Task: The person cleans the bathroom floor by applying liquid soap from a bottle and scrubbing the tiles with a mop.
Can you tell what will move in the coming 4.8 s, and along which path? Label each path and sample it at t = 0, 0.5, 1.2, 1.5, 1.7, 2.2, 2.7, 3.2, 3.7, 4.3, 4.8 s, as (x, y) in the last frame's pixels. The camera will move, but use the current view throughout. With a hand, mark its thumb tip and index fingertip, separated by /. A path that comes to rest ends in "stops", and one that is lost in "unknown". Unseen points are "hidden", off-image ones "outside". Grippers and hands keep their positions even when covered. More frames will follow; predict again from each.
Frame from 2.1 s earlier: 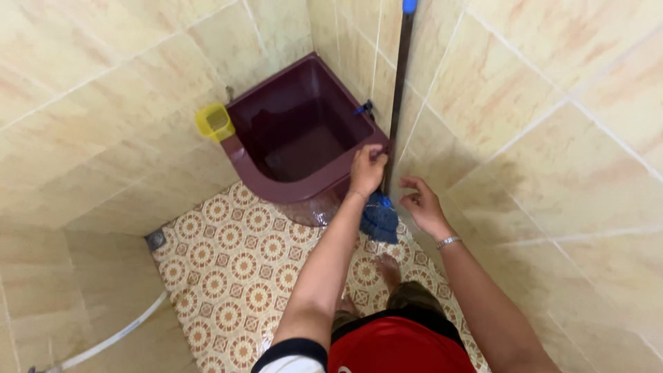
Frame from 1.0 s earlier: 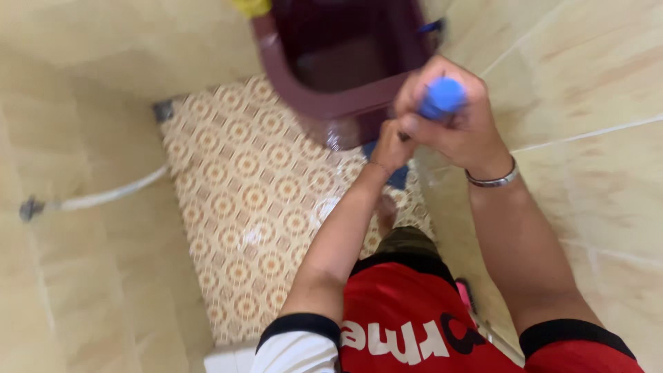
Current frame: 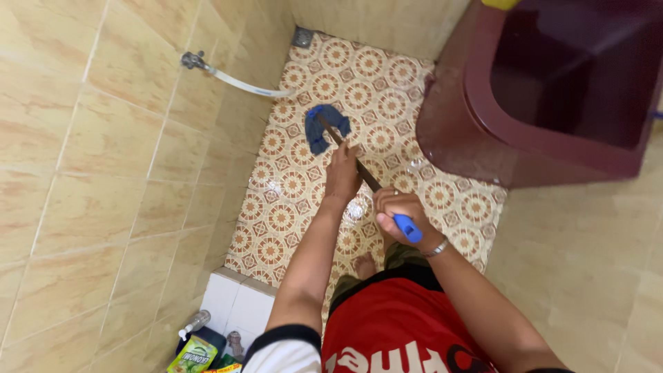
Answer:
blue string mop with dark handle: (365, 174) (325, 62) (264, 178) (275, 195) (285, 171) (282, 56) (283, 95) (328, 144) (408, 97) (399, 81) (348, 107)
left hand: (360, 176)/(359, 149) (316, 176)/(304, 164) (321, 204)/(316, 189) (324, 222)/(315, 225) (329, 204)/(321, 206) (295, 134)/(295, 99) (306, 147)/(303, 135) (326, 181)/(316, 175) (377, 140)/(375, 140) (378, 133)/(371, 126) (334, 154)/(328, 144)
right hand: (379, 214)/(397, 222) (345, 120)/(357, 122) (278, 247)/(295, 259) (266, 294)/(294, 301) (283, 259)/(308, 268) (279, 126)/(292, 129) (243, 164)/(257, 178) (250, 192)/(257, 219) (357, 147)/(355, 167) (344, 103)/(343, 124) (263, 78)/(258, 95)

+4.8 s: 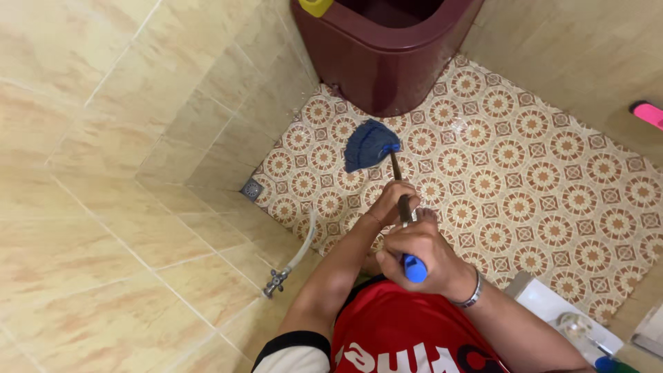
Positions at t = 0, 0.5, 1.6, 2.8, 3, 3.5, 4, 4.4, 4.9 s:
blue string mop with dark handle: (398, 176) (490, 105) (552, 152) (570, 219) (639, 208) (551, 204) (362, 195) (343, 201) (488, 202)
left hand: (415, 200)/(404, 204) (485, 146)/(480, 149) (580, 148)/(576, 153) (573, 198)/(567, 216) (635, 183)/(622, 206) (560, 190)/(555, 197) (389, 187)/(389, 193) (380, 201)/(378, 203) (501, 193)/(497, 206)
right hand: (384, 255)/(401, 265) (473, 173)/(496, 179) outside outside outside outside (442, 208)/(455, 201) (437, 239)/(447, 232) (622, 264)/(649, 264)

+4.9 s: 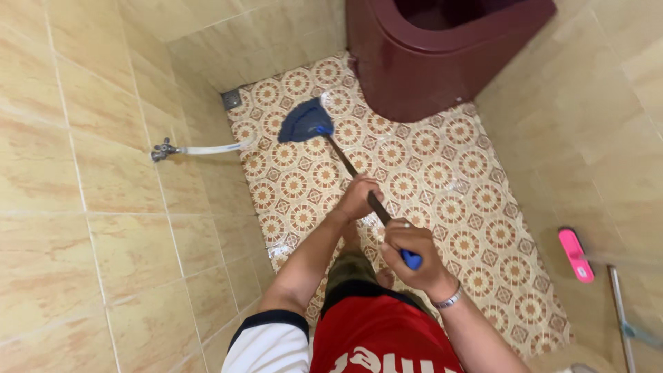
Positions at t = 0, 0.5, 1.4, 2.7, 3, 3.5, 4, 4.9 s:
blue string mop with dark handle: (352, 172) (428, 224) (371, 33) (475, 198) (489, 152) (492, 100) (471, 186) outside
left hand: (382, 193)/(373, 201) (445, 253)/(437, 255) (381, 87)/(380, 86) (462, 243)/(457, 241) (460, 198)/(455, 194) (464, 148)/(460, 144) (439, 226)/(431, 218) (439, 369)/(438, 362)
right hand: (382, 243)/(400, 256) (513, 341)/(507, 345) (399, 61)/(404, 83) (499, 274)/(495, 297) (472, 206)/(469, 225) (460, 132)/(463, 154) (435, 223)/(435, 247) outside

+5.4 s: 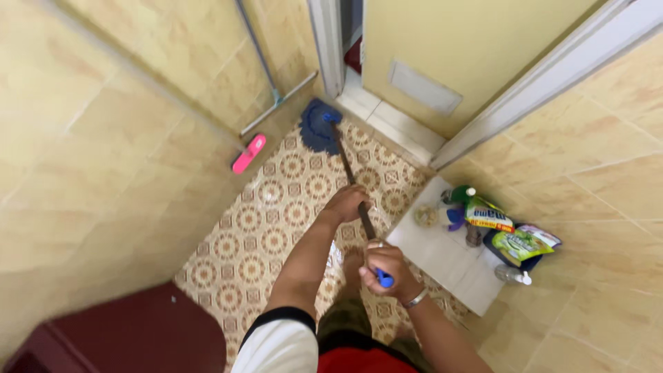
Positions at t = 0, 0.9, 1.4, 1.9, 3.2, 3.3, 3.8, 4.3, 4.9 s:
blue string mop with dark handle: (350, 178) (400, 337) outside outside outside outside outside outside outside
left hand: (365, 208)/(362, 210) (406, 357)/(402, 354) outside outside outside outside outside outside outside
right hand: (363, 266)/(382, 271) outside outside outside outside outside outside outside outside

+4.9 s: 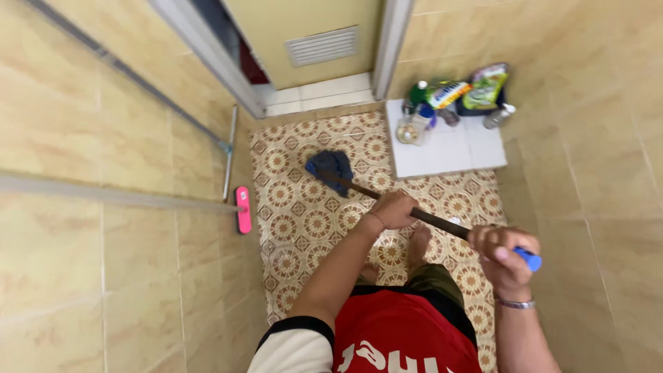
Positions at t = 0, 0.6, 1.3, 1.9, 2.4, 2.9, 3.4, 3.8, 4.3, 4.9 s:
blue string mop with dark handle: (377, 197) (245, 104) (226, 109) (288, 185) (282, 178) (244, 135) (251, 176) (267, 222) (285, 183) (280, 180)
left hand: (415, 218)/(412, 222) (266, 177)/(254, 168) (300, 175)/(289, 164) (320, 221)/(314, 216) (312, 202)/(310, 197) (288, 217)/(285, 212) (284, 240)/(281, 232) (289, 247)/(287, 240) (297, 230)/(296, 224) (284, 239)/(282, 230)
right hand: (499, 253)/(508, 263) (289, 122)/(302, 132) (261, 147)/(272, 147) (330, 260)/(342, 252) (337, 234)/(354, 225) (275, 185)/(287, 180) (285, 238)/(291, 232) (294, 290)/(320, 284) (306, 219)/(322, 221) (293, 214)/(310, 216)

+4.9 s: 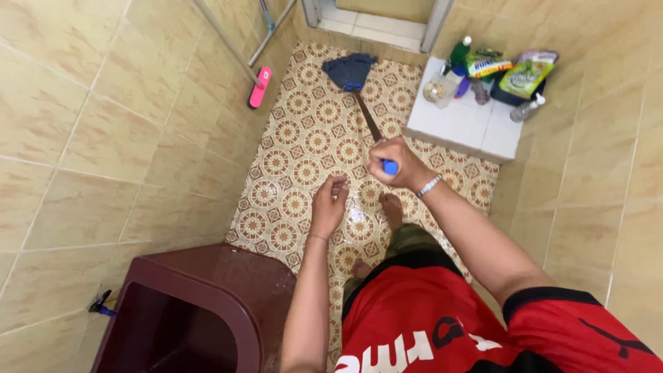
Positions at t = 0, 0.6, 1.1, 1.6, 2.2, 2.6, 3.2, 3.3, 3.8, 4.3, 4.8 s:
blue string mop with dark handle: (369, 120) (439, 221) (449, 89) (443, 56) (375, 134) (311, 201) (279, 128) (278, 108) (322, 73) (429, 136) (485, 200)
left hand: (346, 186)/(345, 178) (443, 240)/(438, 239) (448, 133)/(450, 122) (508, 65)/(497, 69) (420, 107)/(413, 114) (353, 178)/(354, 179) (337, 129)/(340, 134) (337, 114)/(333, 125) (352, 104)/(346, 109) (446, 162)/(433, 167) (495, 223)/(488, 227)
right hand: (371, 159)/(389, 166) (428, 298)/(442, 307) (439, 139)/(454, 150) outside/(591, 7) (454, 25)/(459, 44) (353, 133)/(370, 147) (299, 111)/(330, 123) (301, 111)/(326, 125) (331, 117)/(352, 125) (441, 194)/(459, 207) (578, 279)/(569, 296)

